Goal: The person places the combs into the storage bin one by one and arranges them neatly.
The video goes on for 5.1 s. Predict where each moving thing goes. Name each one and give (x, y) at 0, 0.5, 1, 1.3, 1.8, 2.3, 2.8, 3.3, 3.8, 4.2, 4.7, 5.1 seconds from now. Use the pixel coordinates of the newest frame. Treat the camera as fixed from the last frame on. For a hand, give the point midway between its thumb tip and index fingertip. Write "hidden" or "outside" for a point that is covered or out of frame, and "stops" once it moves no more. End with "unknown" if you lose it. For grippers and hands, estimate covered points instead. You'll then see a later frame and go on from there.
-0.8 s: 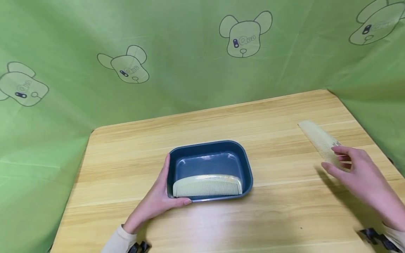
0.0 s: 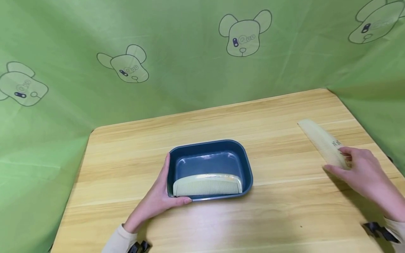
translucent pale comb: (325, 144) (325, 143) (324, 144) (322, 145) (316, 145) (303, 140) (286, 138) (269, 144) (247, 151) (233, 160) (220, 169) (210, 180)
right hand: (340, 156) (346, 155) (343, 155) (342, 155) (339, 152) (331, 148) (315, 145) (302, 147) (282, 152) (268, 159) (253, 165) (240, 173)

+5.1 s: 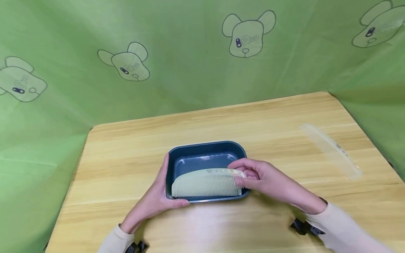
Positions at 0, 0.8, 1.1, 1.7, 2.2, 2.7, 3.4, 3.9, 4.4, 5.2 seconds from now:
right hand: (240, 175) (234, 180) (232, 181) (232, 180) (233, 177) (239, 173) (265, 162) (289, 156) (311, 155) (334, 151)

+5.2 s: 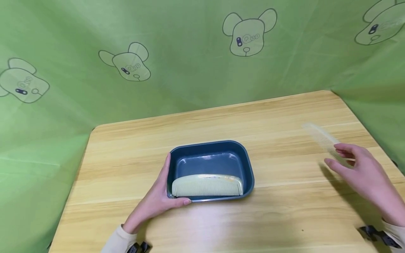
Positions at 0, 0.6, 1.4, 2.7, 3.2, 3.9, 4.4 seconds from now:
translucent pale comb: (327, 140) (327, 140) (338, 147) (331, 142) (320, 137) (289, 141) (265, 151)
right hand: (337, 150) (350, 154) (359, 161) (351, 151) (347, 151) (322, 150) (301, 156)

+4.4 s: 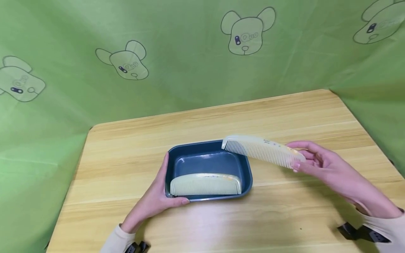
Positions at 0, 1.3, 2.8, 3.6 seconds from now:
translucent pale comb: (263, 150) (219, 169) (204, 183) (204, 184)
right hand: (299, 155) (252, 167) (233, 178) (244, 174)

